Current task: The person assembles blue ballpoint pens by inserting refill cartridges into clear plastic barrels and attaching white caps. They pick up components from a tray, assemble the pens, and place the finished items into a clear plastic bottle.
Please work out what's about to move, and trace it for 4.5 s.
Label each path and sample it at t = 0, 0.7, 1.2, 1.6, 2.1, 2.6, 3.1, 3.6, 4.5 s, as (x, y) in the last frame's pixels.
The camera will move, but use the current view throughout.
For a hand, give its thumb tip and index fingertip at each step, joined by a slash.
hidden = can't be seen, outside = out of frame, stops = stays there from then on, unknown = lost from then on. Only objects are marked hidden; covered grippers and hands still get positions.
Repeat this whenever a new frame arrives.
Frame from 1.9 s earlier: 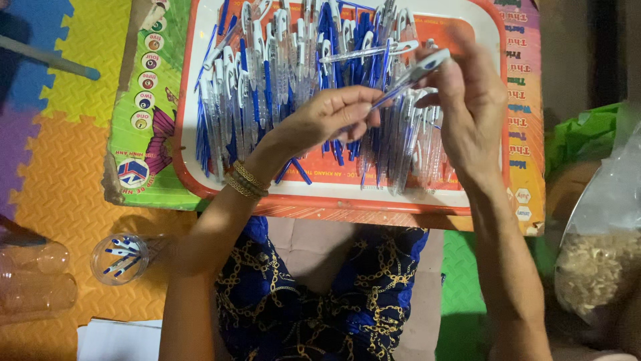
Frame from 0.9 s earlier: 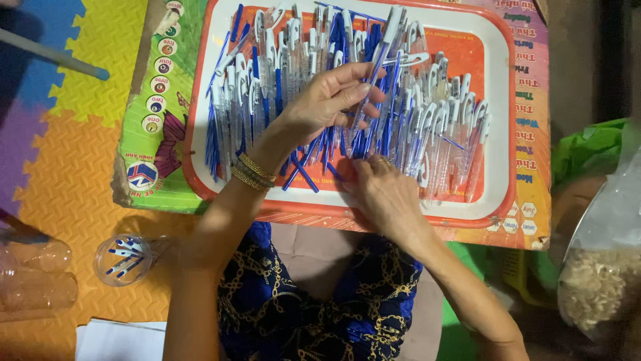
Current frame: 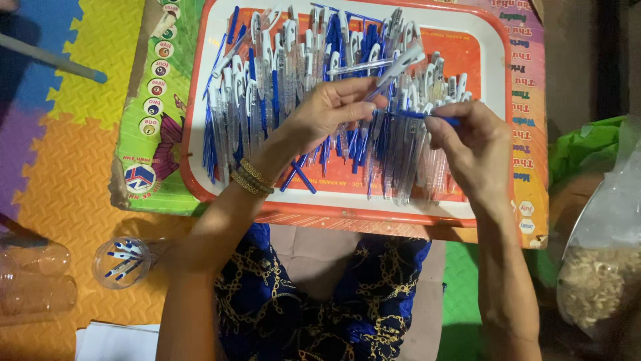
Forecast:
clear pen barrel with white clip: (379, 87) (378, 89) (380, 99) (385, 110) (387, 115) stops
blue pen plunger: (426, 117) (405, 105) (454, 82) (468, 85) (458, 90) (459, 85) (454, 84) (454, 88) (452, 83)
left hand: (372, 109)/(382, 80) (375, 111)/(385, 85) (374, 106)/(387, 112) (377, 116)/(392, 108) (378, 119)/(391, 125) (379, 121)/(396, 117) (384, 125)/(402, 118) (385, 126)/(402, 118) (382, 126)/(397, 123)
right hand: (423, 122)/(432, 112) (399, 116)/(399, 97) (469, 93)/(472, 68) (489, 66)/(493, 75) (463, 76)/(471, 84) (467, 66)/(477, 72) (461, 61)/(477, 66) (463, 53)/(482, 59) (463, 57)/(490, 65)

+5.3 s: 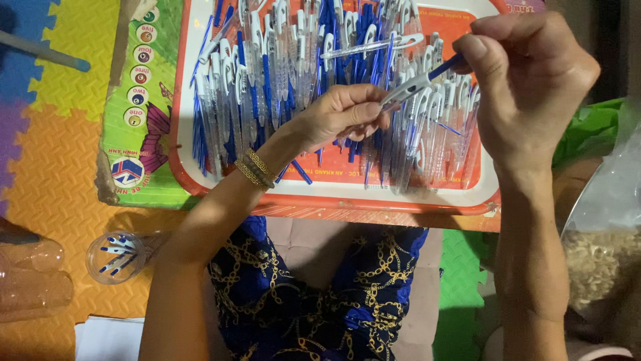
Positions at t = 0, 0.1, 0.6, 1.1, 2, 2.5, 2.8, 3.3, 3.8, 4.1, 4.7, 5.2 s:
clear pen barrel with white clip: (384, 104) (385, 104) (371, 92) (373, 104) (359, 94) (363, 96) (361, 94) (356, 95) (363, 97) stops
blue pen plunger: (451, 63) (451, 60) (417, 14) (417, 33) (385, 36) (398, 36) (397, 36) (383, 38) (402, 48) (399, 46) (398, 43) (404, 46)
left hand: (379, 111)/(390, 113) (379, 109)/(391, 111) (369, 97)/(388, 88) (374, 108)/(388, 104) (363, 99)/(374, 98) (366, 105)/(381, 96) (364, 103)/(379, 91) (362, 98)/(369, 102) (366, 104)/(379, 96) (364, 103)/(377, 103) (366, 104)/(376, 100) (364, 106)/(378, 97)
right hand: (468, 30)/(482, 32) (466, 25)/(482, 26) outside (427, 13)/(427, 0) (391, 40)/(391, 58) (409, 26)/(402, 30) (404, 28)/(393, 20) (396, 39)/(384, 50) (401, 37)/(405, 43) (399, 35)/(409, 37) (400, 30)/(399, 38) (417, 24)/(398, 34)

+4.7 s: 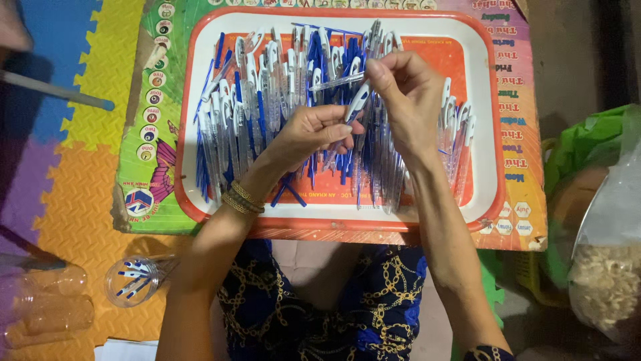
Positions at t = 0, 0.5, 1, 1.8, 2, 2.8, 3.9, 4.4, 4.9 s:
clear pen barrel with white clip: (346, 123) (348, 124) (346, 123) (339, 122) (340, 121) (344, 125) (342, 122) (205, 159) (80, 279)
blue pen plunger: (371, 76) (377, 78) (371, 74) (356, 74) (357, 74) (369, 78) (355, 75) (178, 182) (37, 266)
left hand: (350, 130)/(362, 125) (348, 132)/(364, 122) (348, 130)/(362, 121) (345, 124)/(355, 121) (345, 123)/(354, 121) (347, 131)/(361, 119) (349, 129)/(361, 113) (203, 153)/(226, 172) (65, 283)/(57, 278)
right hand: (369, 65)/(372, 71) (385, 59)/(371, 68) (376, 62)/(373, 66) (362, 72)/(353, 74) (362, 71)/(358, 67) (377, 66)/(368, 65) (361, 69)/(355, 70) (385, 102)/(383, 94) (401, 104)/(396, 109)

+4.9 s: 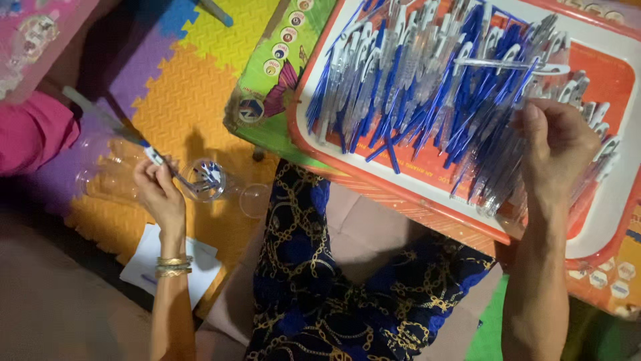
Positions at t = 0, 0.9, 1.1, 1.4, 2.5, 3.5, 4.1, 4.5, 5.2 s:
clear pen barrel with white clip: hidden hidden hidden hidden (492, 146) (475, 68) (467, 123) (464, 153) (464, 153)
left hand: (159, 167)/(154, 161) (314, 123)/(314, 112) (415, 124)/(422, 119) (453, 103)/(461, 99) (403, 153)/(404, 146) (450, 76)/(458, 67) (459, 123)/(461, 113) (440, 130)/(443, 114) (468, 108)/(477, 95)
right hand: (533, 105)/(524, 109) (452, 176)/(461, 168) (434, 181)/(455, 160) (460, 183)/(477, 163) (495, 187)/(496, 178) (417, 215)/(447, 181) (467, 184)/(470, 175) (472, 183)/(473, 173) (455, 175)/(456, 167)

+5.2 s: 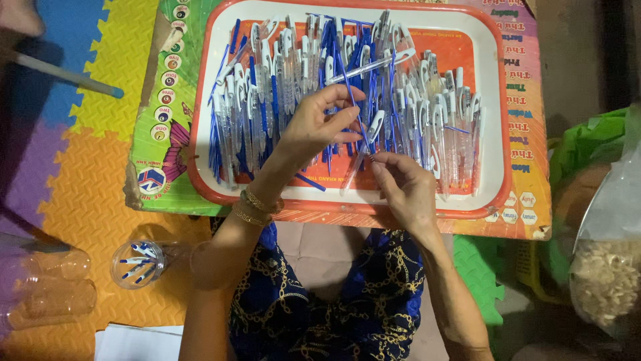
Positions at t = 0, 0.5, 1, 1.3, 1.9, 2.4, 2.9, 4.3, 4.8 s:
clear pen barrel with white clip: (362, 152) (362, 152) (362, 152) (362, 152) (362, 152) (362, 152) (362, 152) (388, 134) (351, 108)
thin blue ink refill: (354, 102) (352, 105) (354, 106) (353, 108) (357, 108) (367, 97) (366, 97) (419, 106) (354, 113)
left hand: (356, 109)/(363, 94) (353, 107)/(360, 92) (358, 110)/(363, 94) (357, 112)/(363, 96) (364, 115)/(368, 101) (366, 120)/(372, 110) (350, 133)/(350, 111) (379, 151)/(389, 138) (356, 123)/(365, 111)
right hand: (374, 169)/(373, 161) (379, 165)/(379, 156) (378, 164)/(378, 155) (379, 165)/(378, 156) (377, 165)/(379, 153) (353, 141)/(370, 131) (346, 136)/(353, 133) (435, 102)/(432, 76) (350, 164)/(354, 165)

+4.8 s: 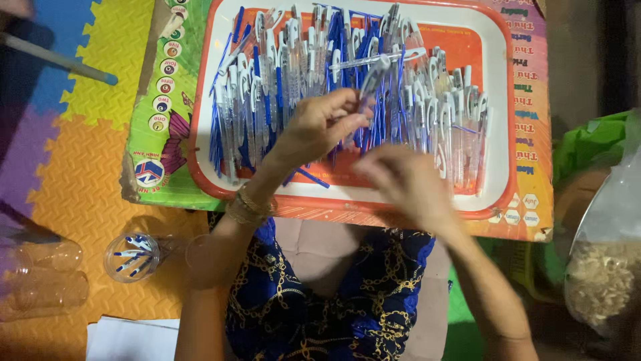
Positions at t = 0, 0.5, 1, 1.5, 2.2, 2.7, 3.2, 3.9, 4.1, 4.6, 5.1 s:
clear pen barrel with white clip: (363, 103) (331, 78) (368, 117) (371, 133) (378, 143) (381, 138) (394, 129) (380, 113) stops
thin blue ink refill: (362, 108) (331, 96) hidden hidden hidden hidden hidden (369, 126) stops
blue pen plunger: (311, 176) (341, 168) (430, 134) (442, 117) (443, 103) (451, 92) (470, 83) (450, 44) (447, 50) (463, 51) (462, 58)
left hand: (363, 119)/(373, 107) (333, 90)/(345, 67) (366, 122)/(381, 104) (368, 129)/(391, 121) (373, 140)/(391, 133) (376, 131)/(396, 130) (398, 112)/(422, 111) (383, 97)/(407, 105) (383, 98)/(404, 110) (386, 104)/(403, 106) (385, 106)/(400, 104)
right hand: (357, 161)/(360, 162) (344, 180)/(337, 172) (440, 146)/(432, 135) (457, 122)/(454, 116) (460, 85)/(456, 73) (468, 76)/(470, 64) (477, 64)/(490, 68) (482, 26)/(457, 21) (456, 44)/(458, 20) (477, 34)/(488, 36) (467, 40)/(488, 42)

